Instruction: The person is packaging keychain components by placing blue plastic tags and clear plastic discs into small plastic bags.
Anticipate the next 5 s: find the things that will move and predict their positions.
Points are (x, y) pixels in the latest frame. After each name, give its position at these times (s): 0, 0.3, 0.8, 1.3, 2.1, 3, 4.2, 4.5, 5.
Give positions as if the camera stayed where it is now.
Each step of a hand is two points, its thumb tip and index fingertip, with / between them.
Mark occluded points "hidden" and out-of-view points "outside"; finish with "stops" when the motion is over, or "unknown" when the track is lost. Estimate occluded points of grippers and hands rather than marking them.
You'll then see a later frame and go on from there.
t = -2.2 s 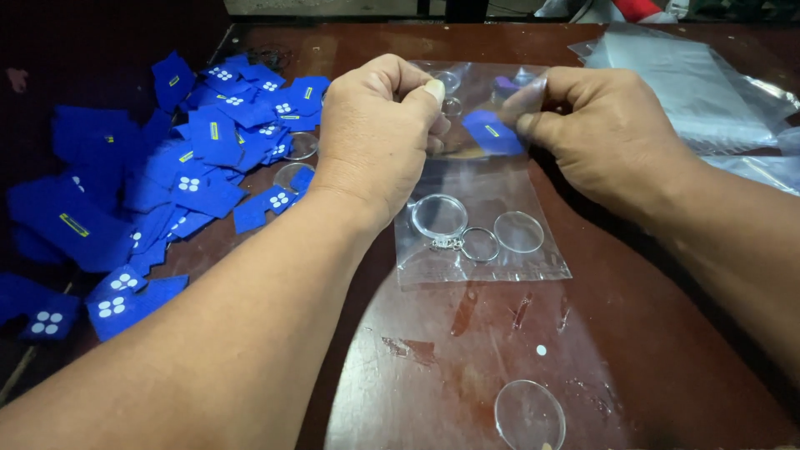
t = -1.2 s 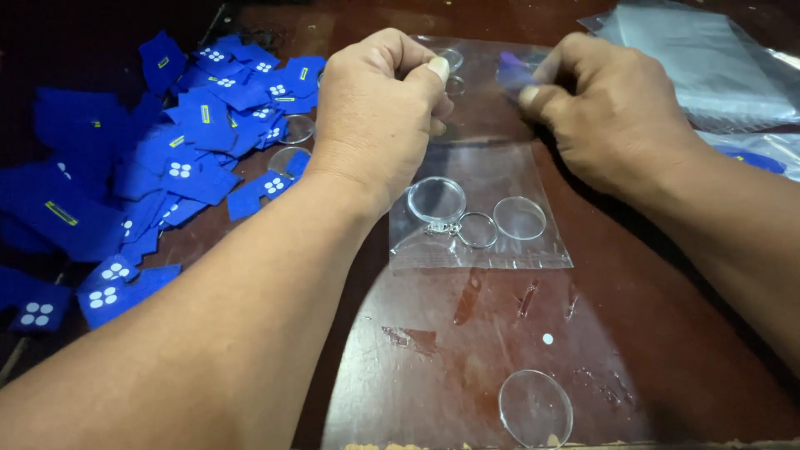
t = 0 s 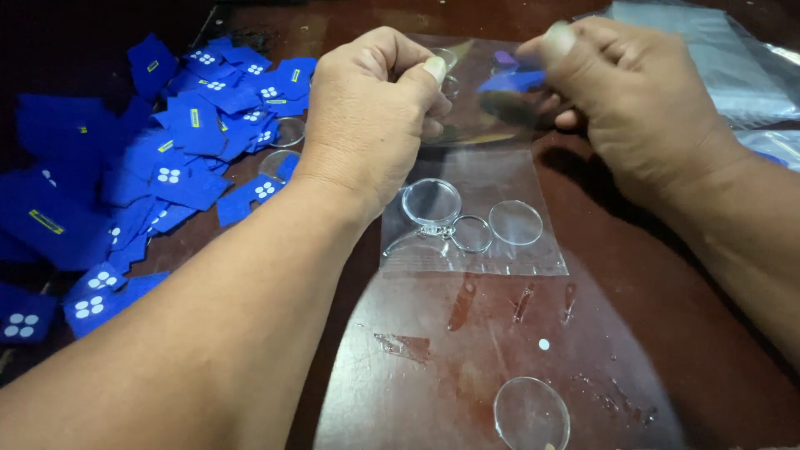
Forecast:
clear plastic bag with keyring and discs: (475, 165) (478, 163) (496, 155) (486, 175) (485, 162) (485, 156) (484, 143) stops
blue tag with yellow label: (512, 82) (507, 100) (527, 70) (506, 91) (508, 81) (518, 39) outside outside (487, 28)
left hand: (438, 64)/(437, 86) (441, 75)/(454, 78) (415, 70)/(426, 57) (307, 61)/(315, 61) outside (451, 79)/(449, 93) (442, 77)/(441, 93) stops
right hand: (541, 35)/(518, 62) (525, 67)/(528, 97) (554, 79)/(552, 61) (537, 92)/(530, 82) (537, 87)/(532, 73) (530, 62)/(550, 39) outside outside (515, 24)/(524, 36)

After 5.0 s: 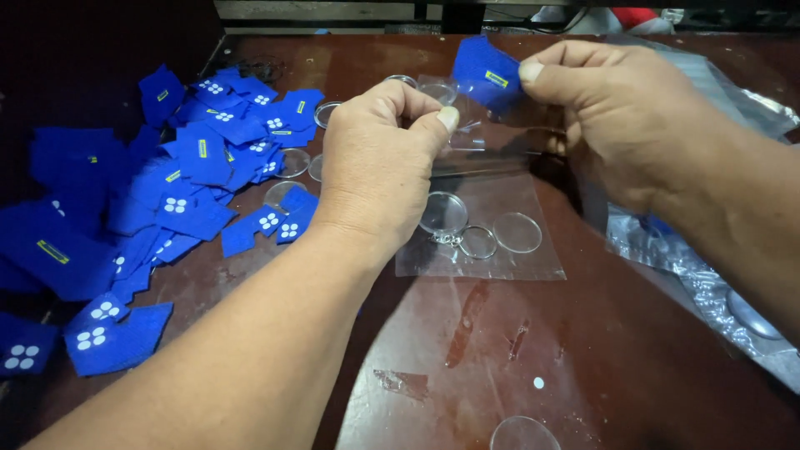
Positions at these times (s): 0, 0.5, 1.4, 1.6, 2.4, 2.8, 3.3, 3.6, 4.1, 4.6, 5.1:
blue tag with yellow label: (489, 75) (497, 70) (511, 58) (506, 71) (506, 70) (506, 67) (510, 68) (502, 65) (501, 69) stops
right hand: (515, 72)/(523, 84) (525, 74)/(527, 75) (529, 86)/(539, 91) (523, 96)/(529, 104) (519, 112)/(518, 99) (515, 108)/(507, 90) (518, 101)/(518, 89) (508, 118)/(508, 89) (504, 119)/(503, 90) (502, 106)/(496, 71) (509, 92)/(501, 79)

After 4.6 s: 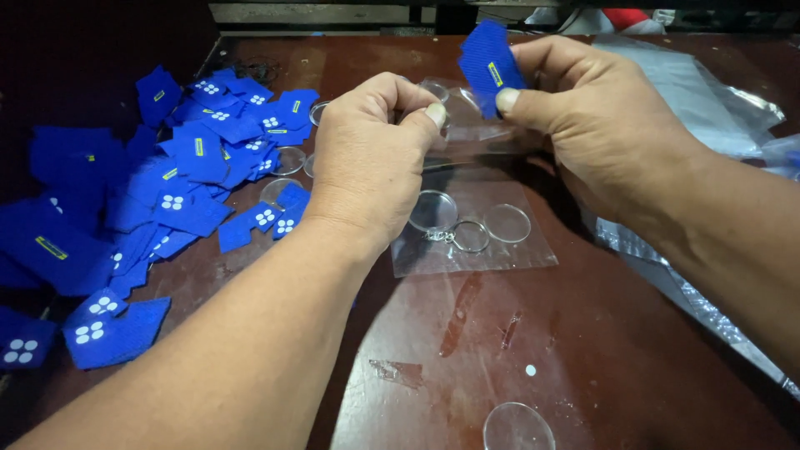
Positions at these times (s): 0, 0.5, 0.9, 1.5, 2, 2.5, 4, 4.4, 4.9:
clear plastic bag with keyring and discs: (474, 176) (474, 174) (477, 175) (476, 166) (464, 150) (459, 136) (479, 147) (479, 150) (496, 109)
blue tag with yellow label: (492, 70) (487, 68) (500, 72) (510, 96) (508, 78) (501, 66) (512, 107) (500, 144) (523, 72)
left hand: (438, 113)/(440, 122) (437, 108)/(436, 120) (442, 113)/(446, 115) (438, 90)/(440, 104) (436, 57)/(437, 67) (461, 86)/(433, 81) (446, 110)/(446, 112) (465, 86)/(464, 89) (452, 90)/(445, 107)
right hand: (493, 102)/(486, 68) (498, 89)/(491, 76) (509, 48)/(497, 21) (517, 63)/(516, 52) (510, 63)/(496, 54) (528, 32)/(521, 25) (523, 85)/(527, 92) (529, 60)/(541, 75) (535, 59)/(542, 65)

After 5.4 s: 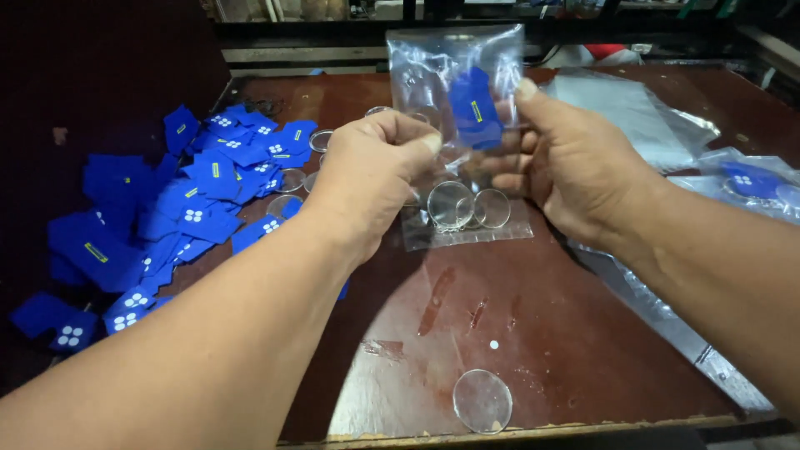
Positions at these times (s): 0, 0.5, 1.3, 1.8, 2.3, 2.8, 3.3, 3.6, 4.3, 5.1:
clear plastic bag with keyring and discs: (461, 140) (463, 153) (453, 136) (453, 129) (459, 155) (450, 140) (471, 119) (421, 134) (455, 130) (464, 162)
blue tag with yellow label: (475, 109) (463, 134) (463, 135) (454, 149) (451, 178) (443, 171) (465, 162) (438, 174) (450, 172) (462, 207)
left hand: (439, 139)/(435, 146) (432, 80)/(432, 92) (453, 123)/(438, 139) (433, 131)/(420, 140) (420, 145)/(420, 154) (412, 140)/(414, 152) (428, 127)/(419, 156) (406, 123)/(394, 125) (428, 141)/(422, 144) (429, 120)/(425, 132)
right hand: (511, 78)/(480, 117) (487, 84)/(488, 94) (496, 58)/(468, 96) (478, 115)/(459, 120) (479, 143)/(461, 124) (484, 140)/(456, 146) (490, 124)/(489, 141) (469, 140)/(466, 133) (488, 131)/(475, 131) (479, 152)/(489, 151)

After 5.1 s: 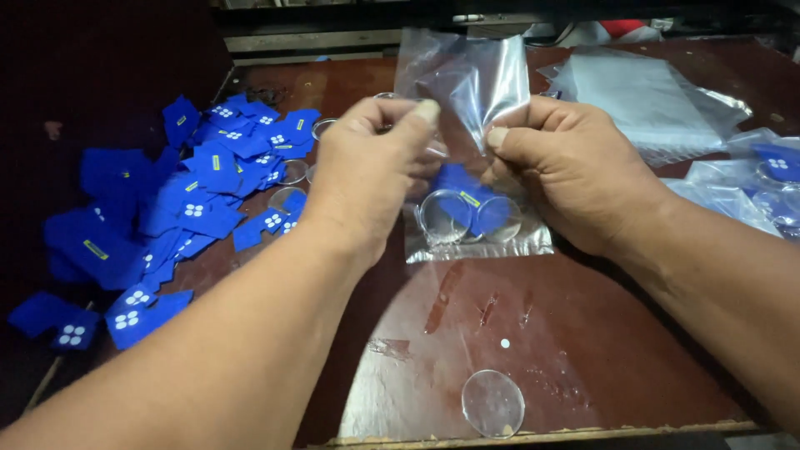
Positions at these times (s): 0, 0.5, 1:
clear plastic bag with keyring and discs: (470, 150) (476, 175) (474, 175)
blue tag with yellow label: (468, 199) (466, 223) (464, 228)
left hand: (432, 105)/(428, 119) (426, 139)/(427, 138) (420, 141)/(419, 139)
right hand: (486, 139)/(497, 138) (498, 118)/(507, 120) (484, 110)/(489, 116)

